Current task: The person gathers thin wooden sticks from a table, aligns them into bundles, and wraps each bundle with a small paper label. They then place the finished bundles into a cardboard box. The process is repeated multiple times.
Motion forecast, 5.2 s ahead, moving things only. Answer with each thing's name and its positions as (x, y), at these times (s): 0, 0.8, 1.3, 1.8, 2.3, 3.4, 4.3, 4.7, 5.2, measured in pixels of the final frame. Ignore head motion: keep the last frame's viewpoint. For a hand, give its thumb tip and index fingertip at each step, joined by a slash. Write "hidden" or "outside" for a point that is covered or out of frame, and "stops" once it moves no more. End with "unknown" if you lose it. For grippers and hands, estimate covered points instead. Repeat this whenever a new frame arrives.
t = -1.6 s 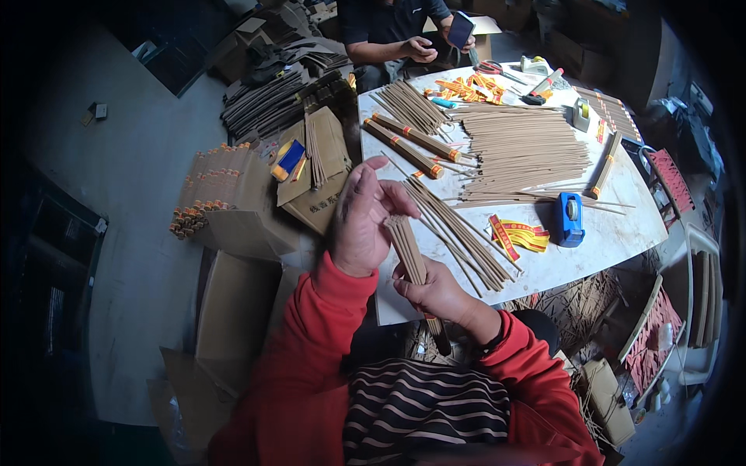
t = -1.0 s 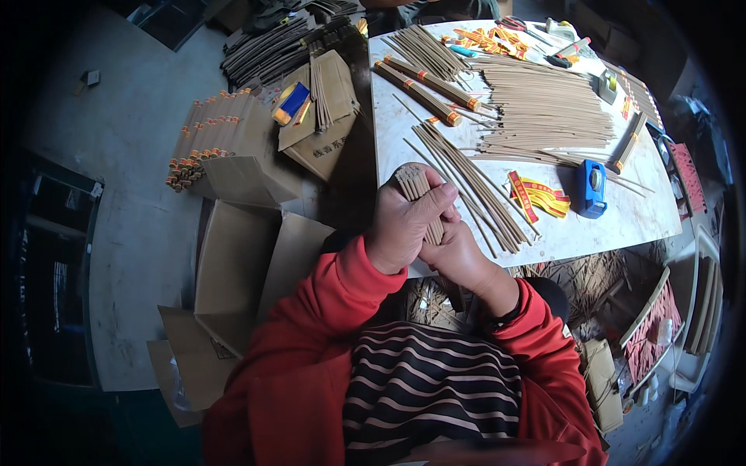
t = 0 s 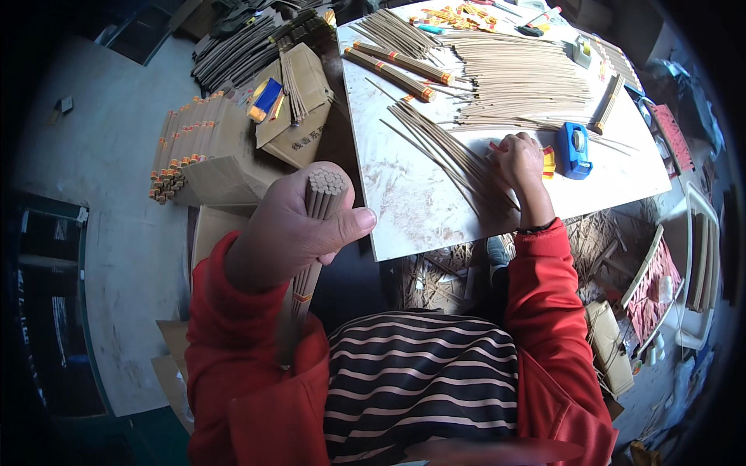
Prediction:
bundle of thin sticks with red-yellow bands: (311, 250) (349, 300) (346, 320) (347, 318) (346, 322) (384, 303) (378, 332) (385, 342) (388, 342)
red and yellow paper label: (497, 149) (402, 251) (360, 278) (370, 285) (377, 287) (384, 276) (400, 305) (412, 314) (417, 315)
left hand: (376, 216)/(345, 217) (400, 275)/(391, 265) (392, 296)/(397, 277) (366, 261)/(388, 282) (367, 261)/(390, 288) (388, 272)/(407, 241) (389, 299)/(400, 238) (407, 316)/(431, 299) (411, 312)/(426, 328)
right hand: (498, 150)/(506, 147) (416, 232)/(421, 240) (378, 277)/(393, 277) (385, 281)/(398, 279) (394, 282)/(410, 279) (397, 286)/(402, 279) (413, 318)/(401, 294) (421, 332)/(415, 307) (424, 335)/(419, 315)

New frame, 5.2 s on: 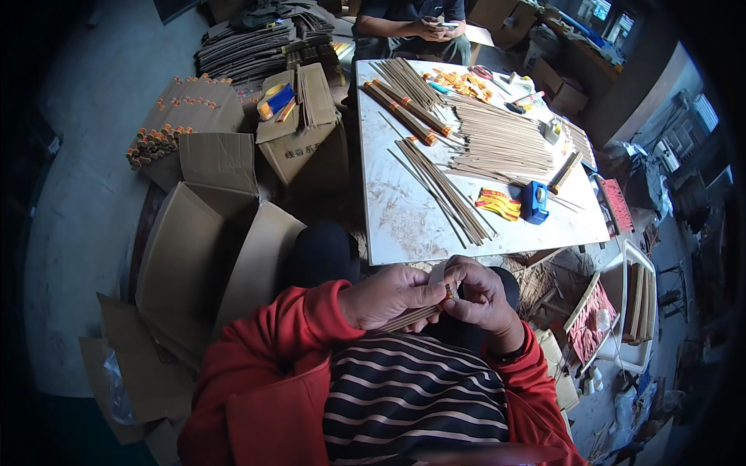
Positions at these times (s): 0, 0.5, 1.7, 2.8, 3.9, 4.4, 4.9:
bundle of thin sticks with red-yellow bands: (410, 317) (408, 323) (406, 316) (396, 304) (413, 282) (420, 289) (421, 311)
red and yellow paper label: (446, 285) (447, 298) (437, 283) (438, 281) (436, 269) (443, 280) (451, 294)
left hand: (439, 285)/(442, 306) (437, 294)/(448, 304) (437, 288)/(437, 306) (427, 269)/(434, 280) (432, 272)/(436, 272) (438, 283)/(419, 235) (447, 298)/(432, 263)
right hand: (444, 308)/(441, 291) (449, 311)/(445, 292) (441, 298)/(441, 284) (439, 288)/(443, 262) (438, 280)/(437, 278) (444, 290)/(430, 277) (452, 310)/(444, 290)

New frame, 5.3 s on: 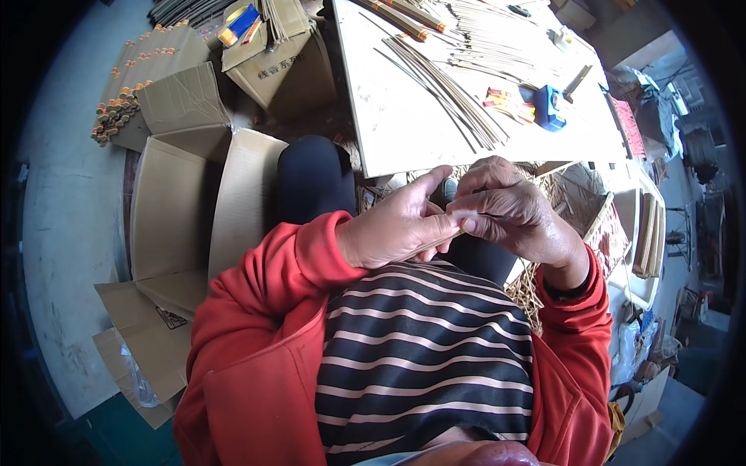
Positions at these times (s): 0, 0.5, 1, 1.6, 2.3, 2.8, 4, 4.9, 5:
bundle of thin sticks with red-yellow bands: (425, 239) (419, 236) (415, 232) (409, 208) (404, 220) (412, 222) (435, 179) stops
red and yellow paper label: (463, 221) (461, 211) (466, 198) (447, 189) (443, 184) (443, 182) (454, 159) stops
left hand: (454, 219)/(451, 179) (448, 188)/(471, 196) (450, 187)/(461, 213) (442, 183)/(441, 182) (438, 172)/(444, 181) (442, 181)/(445, 191) (460, 150)/(450, 165) stops
right hand: (465, 233)/(457, 213) (473, 232)/(459, 213) (470, 232)/(460, 217) (447, 211)/(461, 201) (444, 197)/(456, 189) (448, 200)/(452, 171) (547, 116)/(551, 123) (552, 123)/(548, 128) (552, 123)/(548, 128)

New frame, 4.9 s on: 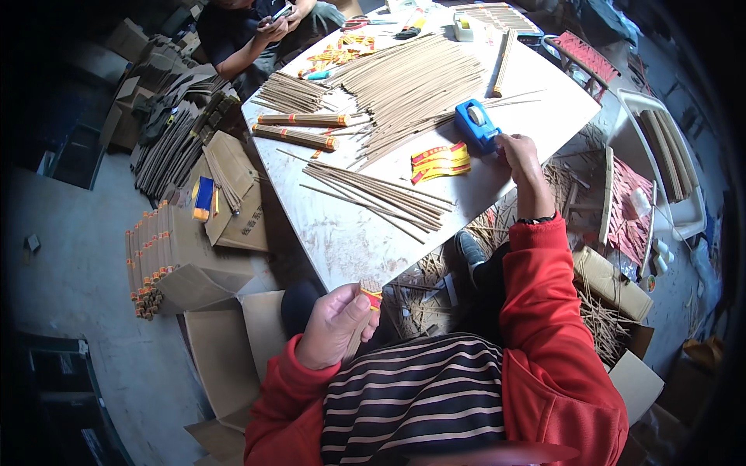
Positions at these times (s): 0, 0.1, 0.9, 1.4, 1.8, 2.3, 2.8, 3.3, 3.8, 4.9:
bundle of thin sticks with red-yellow bands: (358, 330) (358, 329) (330, 303) (338, 290) (338, 287) (333, 316) (332, 314) (244, 245) (262, 222) (259, 297)
red and yellow paper label: (372, 299) (372, 298) (335, 260) (339, 261) (341, 258) (344, 263) (345, 269) (178, 209) (186, 191) (165, 259)
left hand: (364, 296)/(378, 299) (363, 295)/(377, 299) (350, 267)/(350, 267) (358, 268)/(356, 266) (358, 269)/(356, 265) (332, 265)/(355, 274) (318, 255)/(361, 280) (167, 234)/(191, 193) (270, 212)/(280, 203) (234, 283)/(248, 271)
right hand: (497, 138)/(498, 145) (497, 137)/(498, 144) (352, 260)/(359, 263) (346, 262)/(357, 264) (347, 259)/(363, 259) (346, 270)/(365, 259) (356, 263)/(360, 258) (372, 190)/(372, 193) (355, 225)/(354, 207) (320, 351)/(334, 339)

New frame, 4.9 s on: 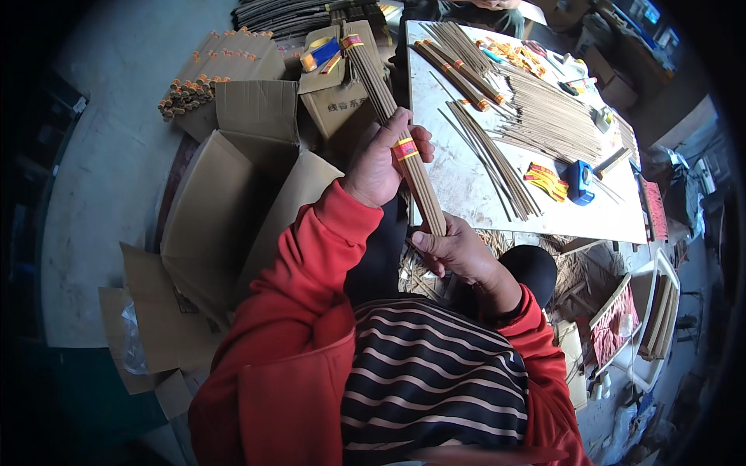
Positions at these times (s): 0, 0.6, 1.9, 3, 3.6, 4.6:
bundle of thin sticks with red-yellow bands: (403, 148) (371, 149) (342, 194) (265, 202) (263, 224) (260, 226)
red and yellow paper label: (351, 42) (307, 43) (251, 85) (283, 159) (286, 198) (279, 203)
left hand: (401, 117)/(414, 122) (379, 168)/(389, 131) (289, 105)/(308, 112) (269, 224)/(264, 223) (264, 236)/(253, 230) (265, 238)/(254, 234)
right hand: (414, 236)/(420, 236) (416, 236)/(401, 239) (382, 284)/(395, 280) (439, 181)/(437, 183) (421, 193)/(417, 193) (479, 111)/(486, 106)

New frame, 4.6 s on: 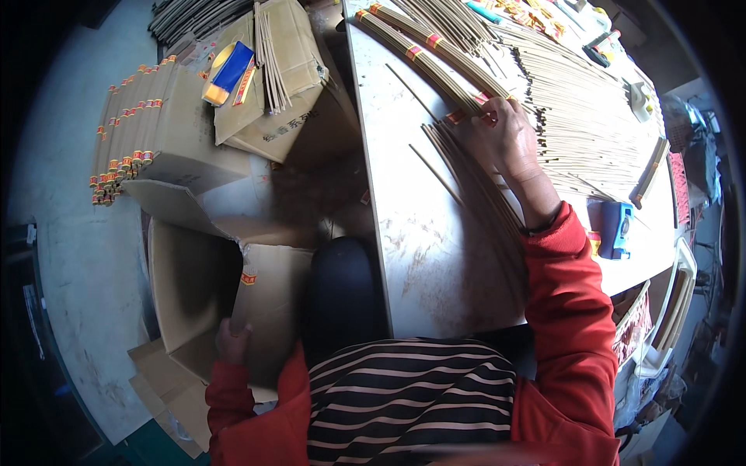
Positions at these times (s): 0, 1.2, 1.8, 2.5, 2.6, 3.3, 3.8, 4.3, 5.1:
bundle of thin sticks with red-yellow bands: (239, 315) (239, 310) (189, 355) (395, 330) (406, 327) (429, 306) (405, 273) (401, 245) (408, 240)
red and yellow paper label: (248, 280) (247, 273) hidden (69, 279) (110, 254) (252, 155) (260, 137) (256, 75) (340, 99)
bundle of thin sticks with red-yellow bands: (417, 56) (416, 45) (363, 105) (387, 255) (405, 257) (426, 219) (421, 225) (462, 197) (451, 220)
left hand: (249, 327)/(237, 323) (247, 327)/(236, 320) (177, 337)/(179, 306) (424, 309)/(431, 274) (440, 302)/(448, 275) (450, 278)/(454, 245) (391, 242)/(425, 225) (387, 209)/(403, 193) (415, 209)/(416, 220)
right hand: (478, 120)/(489, 110) (478, 102)/(493, 95) (501, 269)/(518, 232) (479, 365)/(478, 323) (485, 366)/(476, 322) (468, 333)/(464, 304) (456, 333)/(452, 299) (476, 301)/(479, 274) (449, 301)/(450, 289)

